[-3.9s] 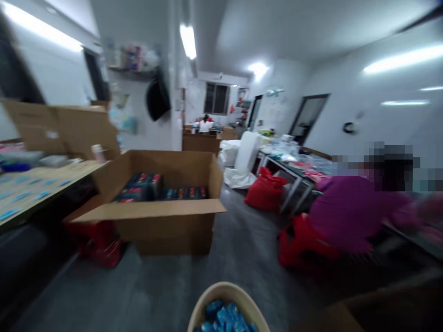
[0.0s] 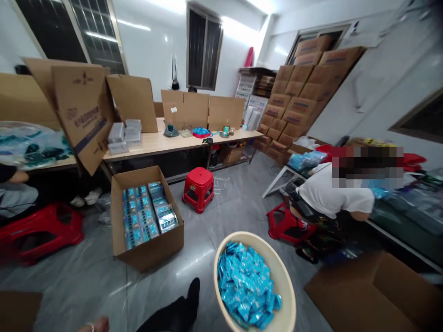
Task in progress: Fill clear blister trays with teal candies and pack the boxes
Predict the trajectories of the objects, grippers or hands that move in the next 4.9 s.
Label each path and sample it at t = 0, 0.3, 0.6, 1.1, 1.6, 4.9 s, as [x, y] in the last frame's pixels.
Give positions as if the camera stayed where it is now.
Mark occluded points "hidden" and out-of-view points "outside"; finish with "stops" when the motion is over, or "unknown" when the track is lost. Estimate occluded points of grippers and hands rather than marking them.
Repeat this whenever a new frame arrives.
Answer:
cream plastic basin: hidden hidden hidden [209, 145] [204, 136] hidden

